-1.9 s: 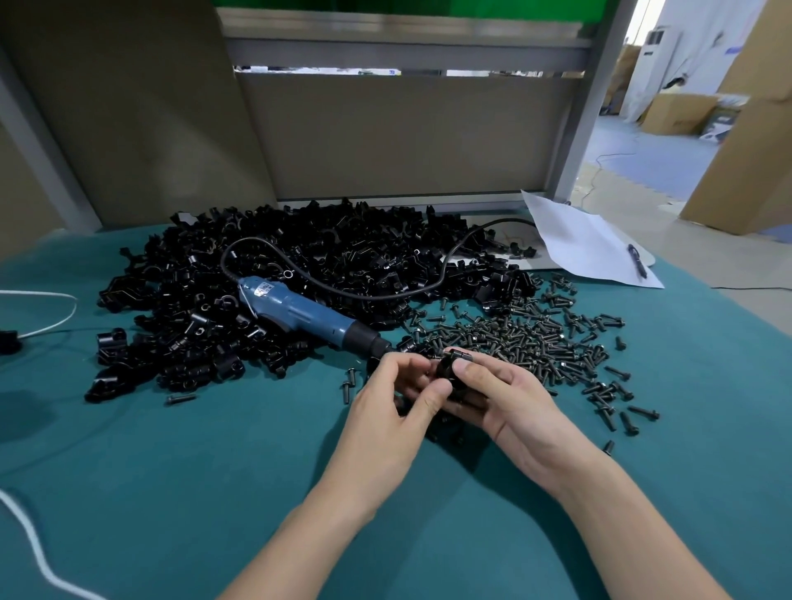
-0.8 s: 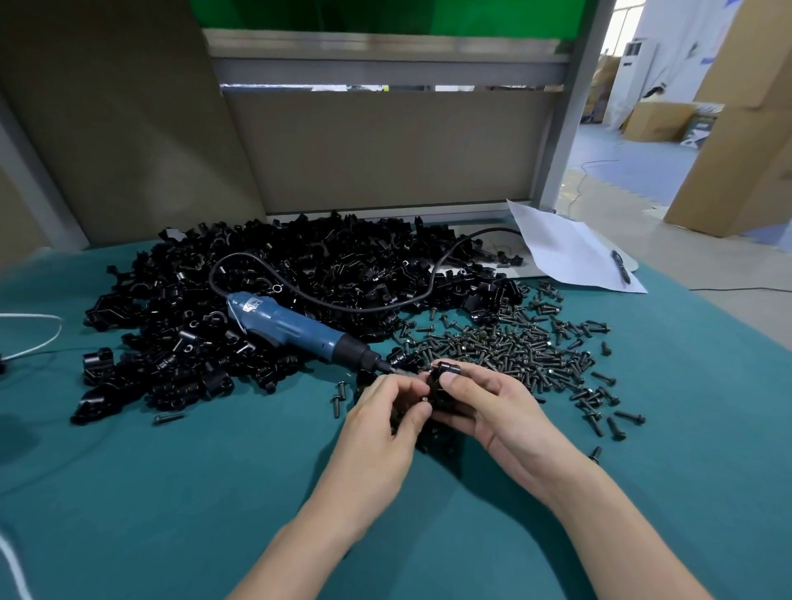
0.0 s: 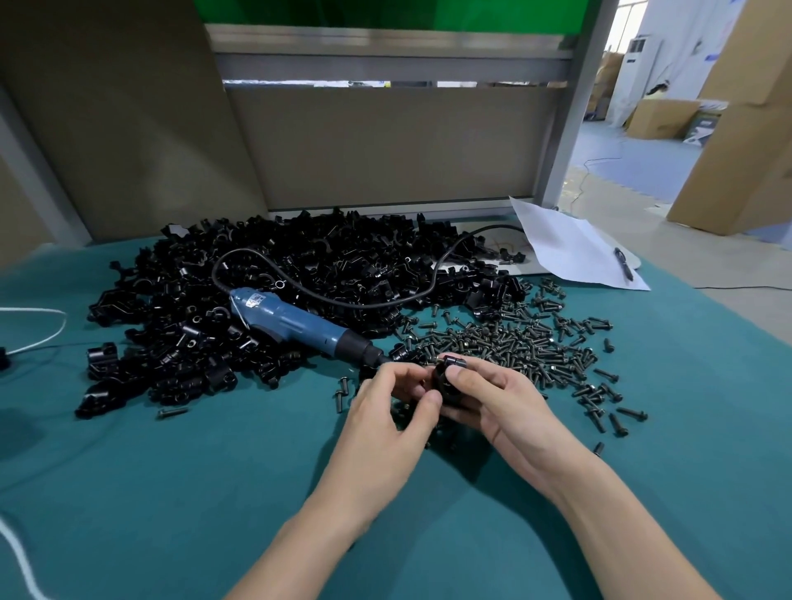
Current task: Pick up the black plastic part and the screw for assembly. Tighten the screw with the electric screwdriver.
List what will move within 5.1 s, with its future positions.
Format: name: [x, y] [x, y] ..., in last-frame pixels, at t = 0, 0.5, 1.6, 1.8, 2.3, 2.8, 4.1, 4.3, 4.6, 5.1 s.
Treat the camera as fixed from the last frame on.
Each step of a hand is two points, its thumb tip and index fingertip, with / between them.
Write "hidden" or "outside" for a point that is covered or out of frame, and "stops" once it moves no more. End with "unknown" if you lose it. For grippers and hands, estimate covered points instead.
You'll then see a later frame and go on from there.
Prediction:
blue electric screwdriver: [309, 330] [309, 330] [312, 329] [317, 326] [315, 341] [319, 343] [319, 343] [317, 344] [313, 348] [302, 344]
black plastic clamp: [450, 380] [475, 372] [475, 368] [473, 369] [469, 372] [467, 373] [467, 372] [471, 367] stops
left hand: [433, 391]/[430, 377] [383, 367]/[382, 353] [316, 301]/[318, 302] [325, 303]/[323, 294] [313, 303]/[311, 309] [318, 305]/[316, 311] [326, 308]/[323, 318] [328, 312]/[322, 319] [323, 312]/[316, 321] [292, 302]/[297, 316]
right hand: [447, 366]/[426, 363] [471, 351]/[450, 350] [469, 352]/[458, 340] [465, 352]/[457, 336] [459, 359]/[453, 341] [454, 360]/[449, 342] [454, 362]/[448, 342] [444, 366]/[446, 339] [436, 373]/[438, 344] [442, 375]/[446, 344]

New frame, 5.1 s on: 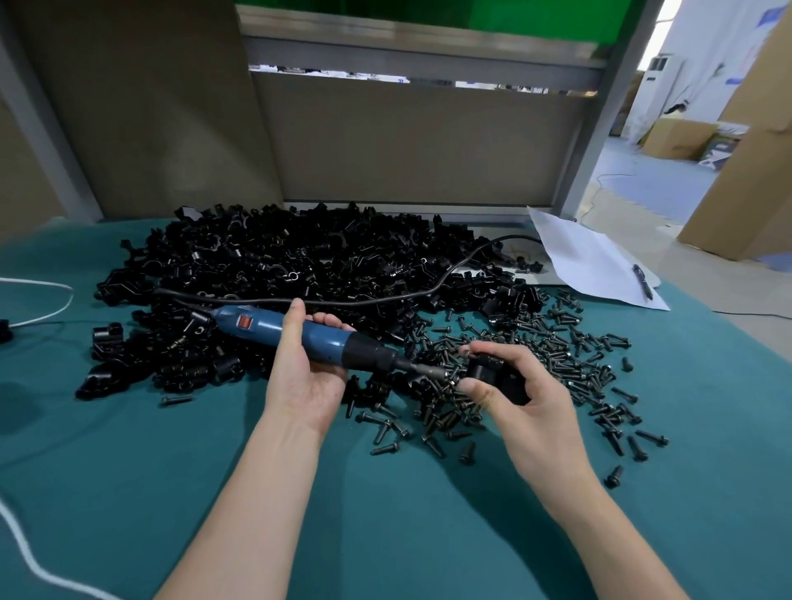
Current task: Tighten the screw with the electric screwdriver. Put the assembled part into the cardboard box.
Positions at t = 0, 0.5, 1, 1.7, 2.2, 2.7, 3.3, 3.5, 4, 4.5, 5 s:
blue electric screwdriver: [316, 340] [315, 339] [317, 340] [317, 342] [318, 342] [317, 342] [321, 340] [324, 339] [340, 347] [328, 354] [328, 354]
black plastic clamp: [497, 377] [482, 388] [480, 390] [477, 392] [476, 391] [472, 397] [493, 388] [505, 385] [517, 425] [589, 527] outside
left hand: [308, 296]/[311, 310] [308, 297]/[309, 309] [315, 301]/[313, 310] [318, 302]/[314, 311] [322, 305]/[316, 312] [325, 306]/[318, 314] [281, 317]/[313, 314] [302, 330]/[312, 314] [351, 378]/[318, 338] [587, 545]/[579, 500] outside
right hand: [464, 384]/[468, 352] [445, 395]/[452, 365] [449, 395]/[453, 365] [449, 397]/[452, 367] [441, 394]/[448, 367] [440, 405]/[440, 364] [456, 384]/[462, 358] [493, 365]/[480, 354] [545, 374]/[502, 392] [618, 449]/[568, 479] outside

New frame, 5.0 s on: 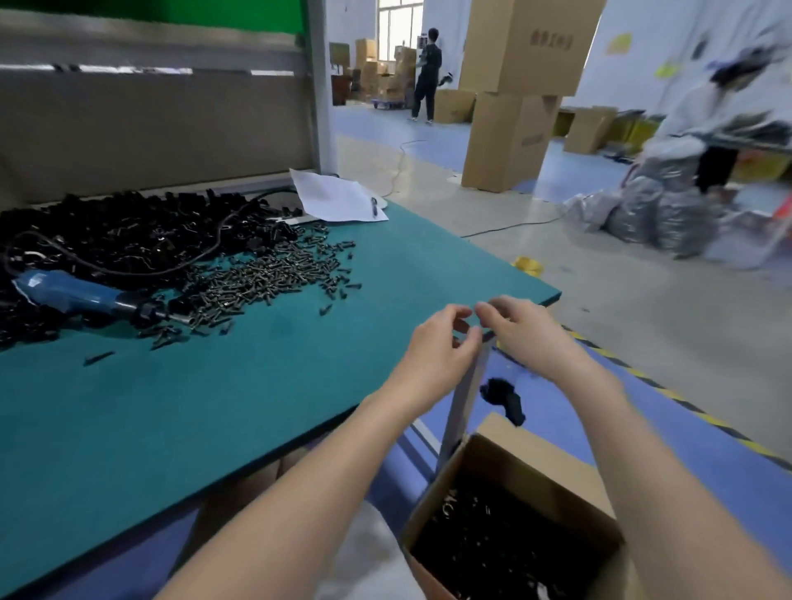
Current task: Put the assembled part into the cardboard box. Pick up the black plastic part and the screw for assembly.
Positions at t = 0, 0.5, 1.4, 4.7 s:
left hand: [478, 323]/[473, 310] [174, 333]/[165, 313] [45, 317]/[36, 307] [18, 275]/[59, 266]
right hand: [476, 301]/[476, 319] [275, 299]/[272, 285] [220, 281]/[218, 281] [138, 236]/[104, 239]

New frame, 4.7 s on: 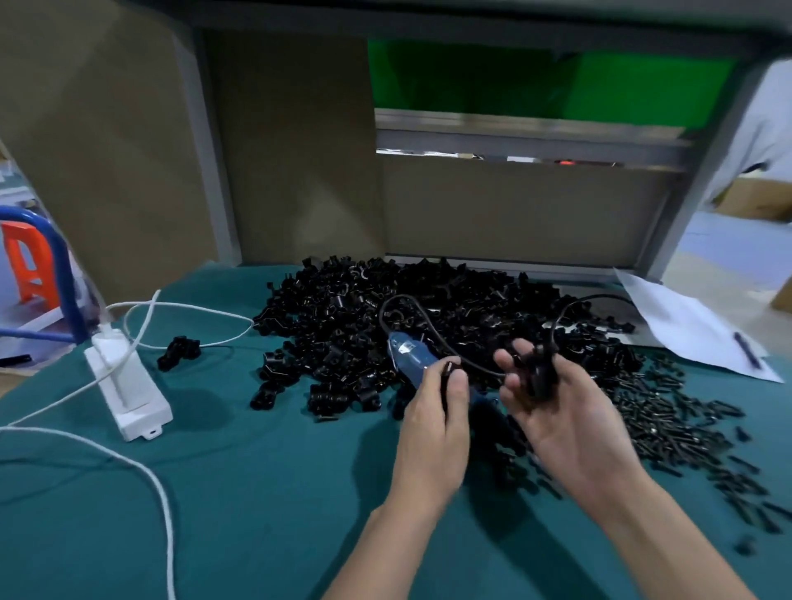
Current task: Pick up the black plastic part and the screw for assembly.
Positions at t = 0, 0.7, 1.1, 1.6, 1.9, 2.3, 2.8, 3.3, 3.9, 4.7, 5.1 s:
black plastic clamp half: [537, 372] [571, 427] [573, 440] [572, 427] [580, 427] [701, 427] [656, 426] [660, 426] [652, 426] [617, 423] [614, 426]
black plastic clamp half: [448, 382] [531, 418] [554, 436] [560, 423] [567, 424] [690, 421] [644, 421] [649, 421] [641, 421] [606, 423] [603, 427]
left hand: [453, 378]/[461, 361] [525, 427]/[546, 401] [559, 449]/[577, 418] [567, 440]/[562, 391] [573, 442]/[564, 396] [574, 405]/[573, 397] [556, 432]/[555, 416] [541, 428]/[558, 423] [556, 448]/[543, 429] [590, 377]/[607, 375] [589, 383]/[606, 380]
right hand: [548, 357]/[510, 347] [577, 419]/[546, 400] [575, 416]/[544, 408] [578, 420]/[549, 404] [587, 416]/[560, 402] [719, 408]/[672, 397] [656, 408]/[622, 407] [662, 403]/[626, 406] [660, 404]/[620, 406] [624, 406]/[600, 391] [612, 409]/[601, 391]

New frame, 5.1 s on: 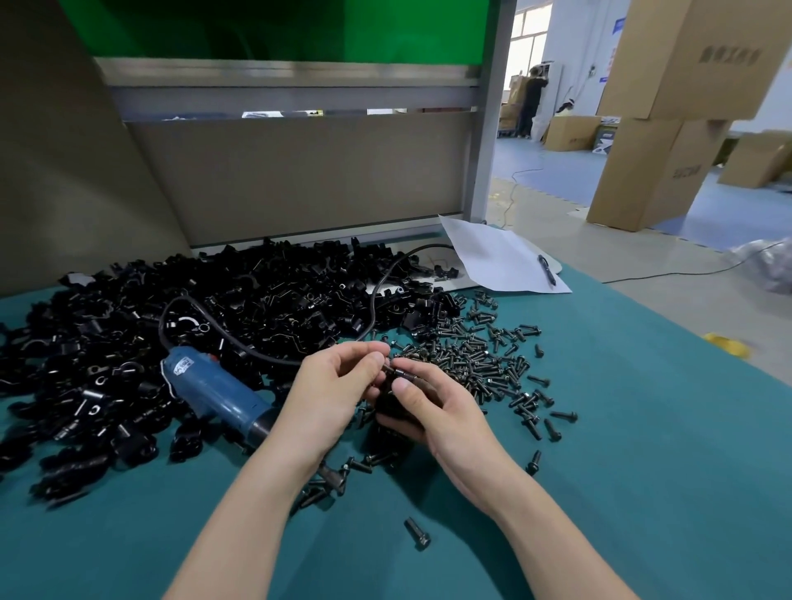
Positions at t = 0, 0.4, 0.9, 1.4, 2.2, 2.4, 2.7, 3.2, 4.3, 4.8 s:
black plastic clamp half: [398, 395] [397, 405] [398, 404] [399, 402] [402, 403] [402, 405] [402, 396] [418, 385] [417, 394] [413, 401]
black plastic clamp half: [389, 400] [386, 409] [387, 408] [388, 406] [390, 406] [390, 407] [389, 399] [407, 389] [406, 396] [402, 401]
dark metal screw: [392, 370] [389, 384] [391, 382] [389, 381] [389, 384] [386, 385] [392, 374] [405, 363] [398, 373] [395, 381]
left hand: [377, 354]/[390, 346] [384, 350]/[382, 370] [381, 366]/[382, 376] [376, 374]/[385, 377] [380, 370]/[382, 388] [378, 375]/[381, 390] [381, 364]/[386, 381] [395, 359]/[402, 366] [389, 353]/[392, 368] [386, 367]/[381, 398]
right hand: [393, 378]/[384, 361] [384, 393]/[378, 376] [385, 394]/[381, 376] [387, 395]/[384, 376] [386, 397]/[383, 379] [386, 401]/[381, 383] [391, 385]/[382, 369] [399, 375]/[395, 353] [389, 389]/[390, 367] [386, 403]/[387, 378]

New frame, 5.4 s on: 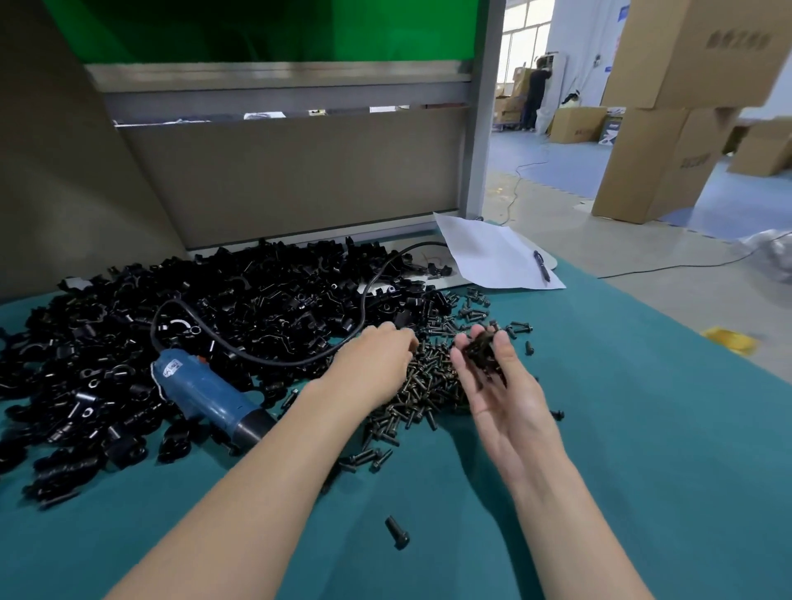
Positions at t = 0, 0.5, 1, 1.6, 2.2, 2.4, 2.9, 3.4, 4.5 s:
black plastic clamp half: [485, 353] [484, 359] [442, 374] [422, 380] [419, 383] [421, 384] [417, 386] [414, 391] [411, 400]
black plastic clamp half: [476, 353] [474, 359] [432, 374] [412, 380] [409, 385] [413, 385] [409, 388] [404, 393] [402, 402]
dark metal screw: hidden hidden [409, 364] [395, 374] [399, 376] hidden hidden hidden hidden
left hand: [410, 347]/[413, 338] [390, 360]/[403, 352] [401, 365]/[404, 348] [394, 377]/[400, 365] [394, 381]/[398, 372] [404, 385]/[400, 386] [395, 379]/[394, 393] [396, 391]/[394, 399] [395, 399]/[394, 403]
right hand: [496, 333]/[472, 327] [489, 338]/[472, 338] [440, 353]/[419, 350] [422, 359]/[397, 359] [415, 366]/[394, 365] [418, 366]/[397, 364] [413, 368]/[392, 366] [406, 375]/[391, 367] [405, 378]/[384, 380]

